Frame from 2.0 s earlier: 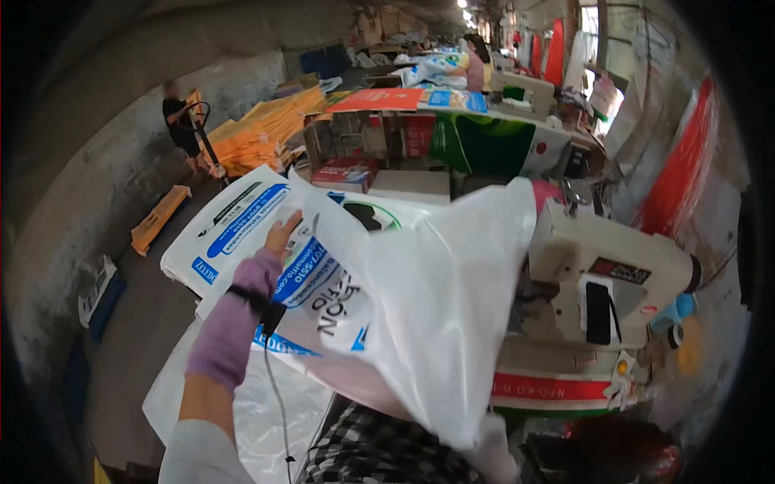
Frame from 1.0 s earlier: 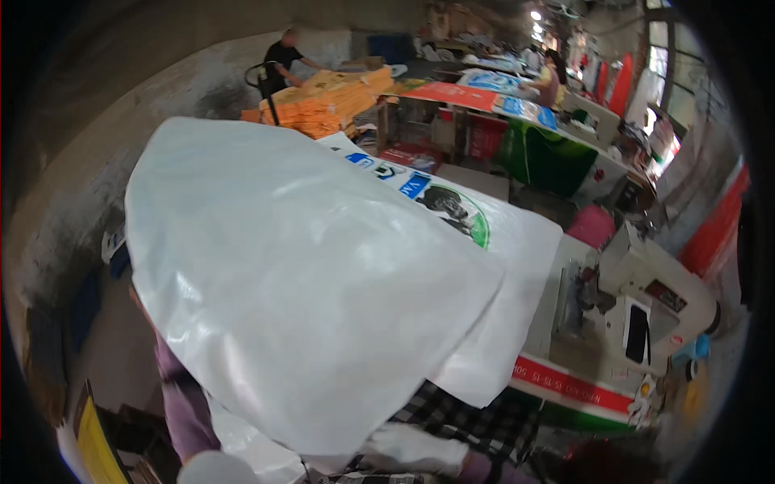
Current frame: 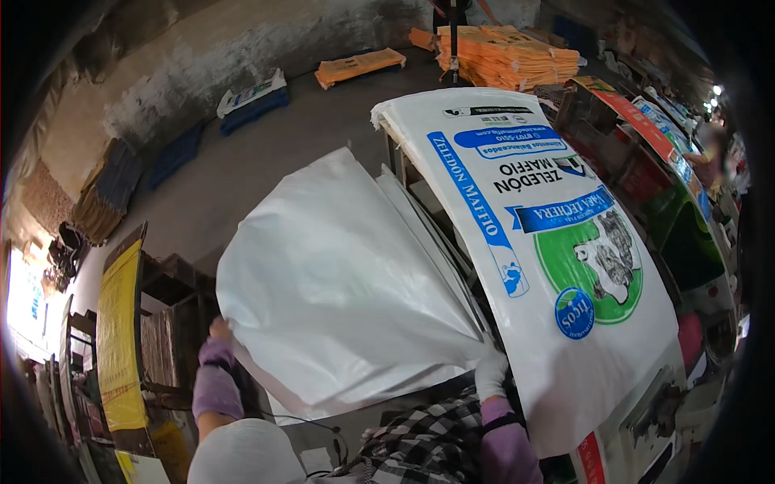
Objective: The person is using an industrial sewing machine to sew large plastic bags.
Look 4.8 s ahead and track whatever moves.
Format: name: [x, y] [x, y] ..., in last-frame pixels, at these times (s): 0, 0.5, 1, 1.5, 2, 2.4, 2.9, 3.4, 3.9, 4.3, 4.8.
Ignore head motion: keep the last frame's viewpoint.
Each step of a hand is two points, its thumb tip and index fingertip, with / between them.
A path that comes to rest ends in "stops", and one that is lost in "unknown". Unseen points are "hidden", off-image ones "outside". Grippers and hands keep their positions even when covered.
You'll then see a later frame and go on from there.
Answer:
white plastic bag with cow print: [345, 290] [369, 294] [375, 292] [384, 293] [361, 297] [387, 303] [377, 298] [441, 323] stops
white plastic bag with cow print: [557, 242] [557, 242] [557, 242] [557, 242] [557, 242] [557, 242] [557, 242] [557, 242] [627, 306] [637, 315] [648, 310]
left hand: [232, 323]/[228, 317] [282, 326]/[281, 321] [254, 345]/[259, 347] [270, 358]/[275, 368] [242, 326]/[243, 333] [296, 402]/[291, 399] [281, 376]/[272, 374] [582, 426]/[598, 416] [584, 410]/[585, 407] [597, 388]/[597, 389] [580, 430]/[576, 430]
right hand: [489, 351]/[488, 333] [513, 380]/[515, 362] [504, 375]/[500, 357] [518, 374]/[521, 356] [505, 365]/[508, 343] [509, 364]/[515, 361] [474, 357]/[482, 351] [472, 423]/[477, 410] [562, 465]/[572, 457] [599, 428]/[624, 425] [591, 433]/[582, 431]

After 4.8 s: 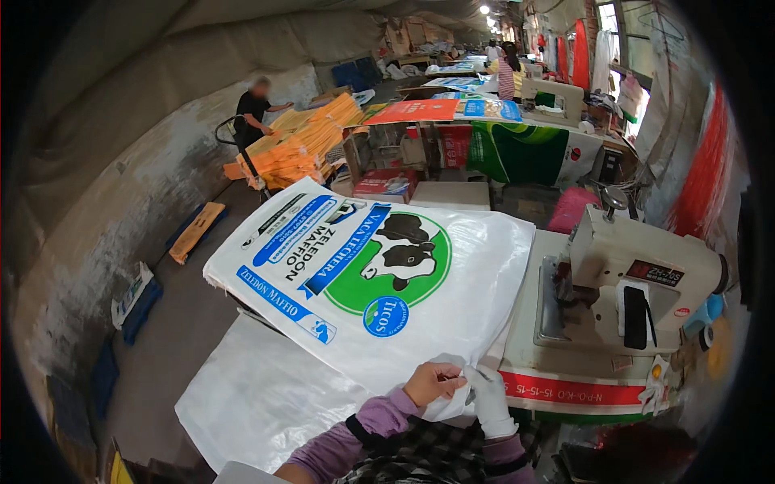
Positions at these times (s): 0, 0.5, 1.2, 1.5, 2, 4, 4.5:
white plastic bag with cow print: [381, 272] [377, 276] [376, 304] [384, 325] [375, 329] [440, 277] [460, 313]
left hand: [462, 376]/[464, 378] [448, 359]/[448, 362] [377, 457]/[374, 451] outside/[349, 482] [322, 481]/[326, 474] [403, 337]/[405, 326] [477, 453]/[482, 448]
right hand: [469, 370]/[463, 376] [480, 378]/[482, 386] [393, 459]/[382, 448] [515, 354]/[519, 343] [535, 311]/[532, 296] [553, 341]/[555, 328] [520, 394]/[530, 373]

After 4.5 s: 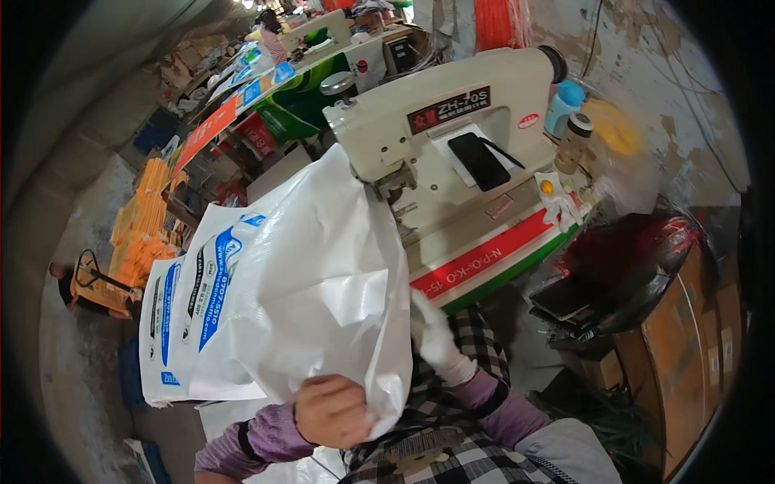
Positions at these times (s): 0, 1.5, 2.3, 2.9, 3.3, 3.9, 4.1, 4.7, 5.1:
white plastic bag with cow print: [315, 284] [309, 289] [299, 302] [264, 306] [254, 305] [274, 313] [311, 301] [308, 282] [331, 282]
left hand: [371, 416]/[368, 410] [441, 403]/[437, 392] [215, 401]/[227, 351] [198, 384]/[172, 357] [190, 377]/[177, 359] outside/[383, 482] [422, 446]/[426, 422] [360, 423]/[345, 414] [397, 264]/[392, 264]
right hand: [403, 321]/[397, 296] [385, 271]/[383, 270] [420, 321]/[413, 302] [338, 371]/[347, 329] [313, 378]/[315, 340] [399, 398]/[384, 389] [439, 446]/[434, 440] [416, 346]/[416, 339] [439, 406]/[446, 392]

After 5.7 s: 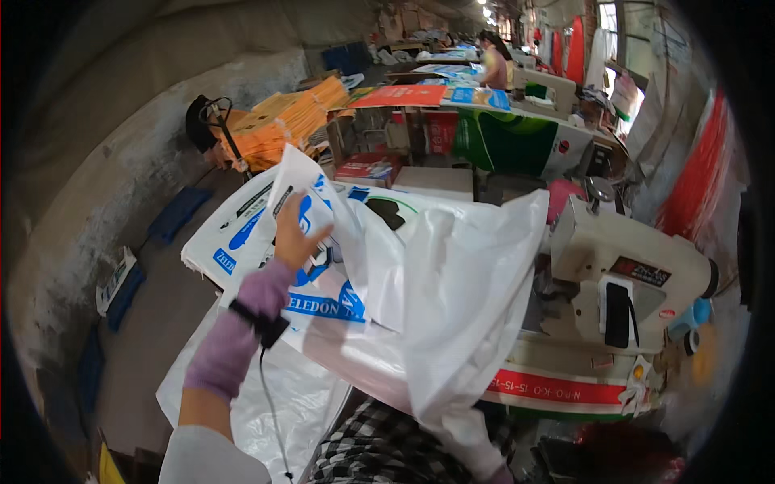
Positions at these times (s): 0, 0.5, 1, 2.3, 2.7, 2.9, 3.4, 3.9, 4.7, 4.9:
white plastic bag with cow print: [400, 290] [399, 307] [315, 297] [234, 398] [232, 404] [254, 402] [258, 388] stops
white plastic bag with cow print: [242, 230] [242, 230] [242, 230] [242, 230] [242, 230] [242, 230] [242, 230] [364, 276] [354, 272] [347, 305]
left hand: [335, 231]/[311, 200] [310, 184]/[301, 179] [92, 270]/[108, 260] outside outside outside [424, 388]/[429, 372] [431, 364]/[427, 360] [426, 394]/[429, 361] [380, 441]/[377, 439]
right hand: [436, 427]/[434, 419] [534, 456]/[551, 434] [378, 455]/[371, 447] [368, 380]/[357, 366] [373, 382]/[368, 372] [369, 372]/[367, 363] [370, 434]/[370, 431] [481, 388]/[482, 382] [395, 416]/[396, 417] [358, 478]/[354, 473]

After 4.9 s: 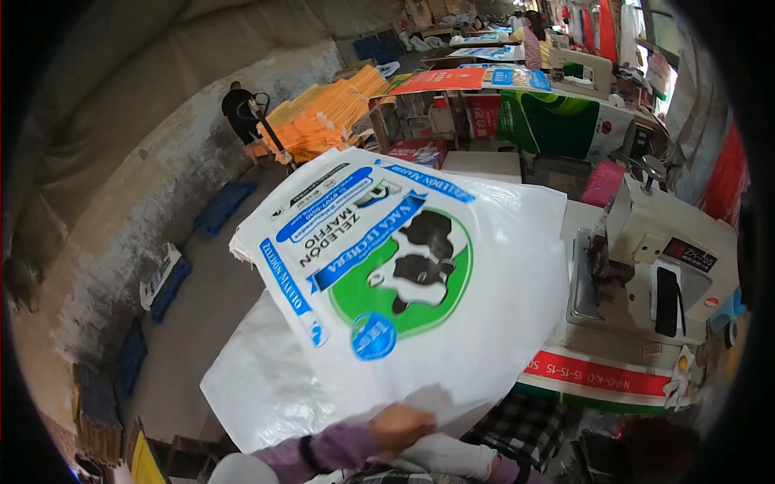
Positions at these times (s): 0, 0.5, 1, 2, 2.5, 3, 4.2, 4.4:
white plastic bag with cow print: [400, 284] [409, 293] [377, 291] [460, 312] [475, 257] [448, 284] [470, 262] [476, 272]
left hand: [432, 429]/[428, 426] [322, 432]/[335, 425] [259, 256]/[272, 246] [569, 256]/[579, 257] [474, 227]/[467, 209] [443, 463]/[451, 453] [528, 351]/[539, 358] [494, 384]/[505, 387]
right hand: [406, 468]/[402, 462] [573, 308]/[586, 297] [488, 431]/[481, 418] [530, 455]/[537, 439] [575, 327]/[582, 313] [549, 363]/[537, 349] [537, 393]/[558, 370] [569, 404]/[578, 382]

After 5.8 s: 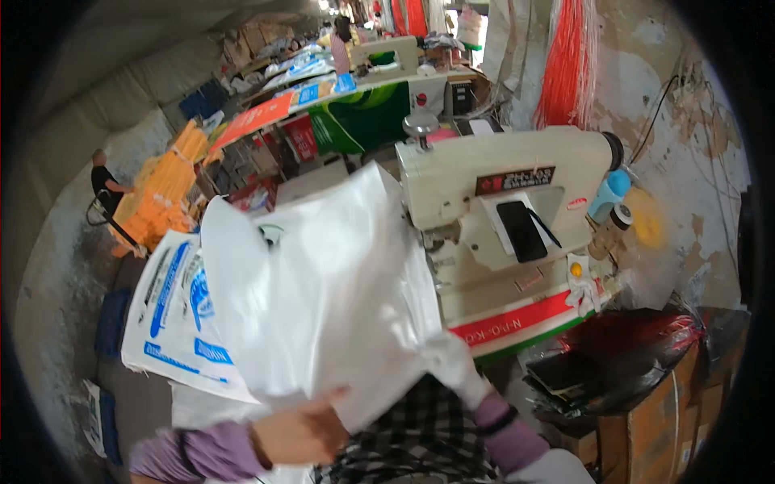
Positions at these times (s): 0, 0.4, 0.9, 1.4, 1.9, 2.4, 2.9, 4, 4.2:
white plastic bag with cow print: [321, 296] [298, 289] [316, 337] [304, 315] [205, 406] [196, 407] [228, 464] [245, 451] [243, 450]
left hand: [317, 438]/[321, 433] [208, 261]/[182, 257] [236, 262]/[237, 270] [201, 209]/[201, 211] [117, 444]/[114, 440] outside outside [258, 482]/[248, 473] [264, 395]/[264, 383]
right hand: [421, 357]/[430, 355] [377, 368]/[381, 359] [492, 455]/[485, 431] [535, 339]/[537, 317] [386, 418]/[378, 399] [296, 351]/[275, 333] [302, 393]/[292, 388] [341, 384]/[338, 373] [325, 386]/[321, 375]

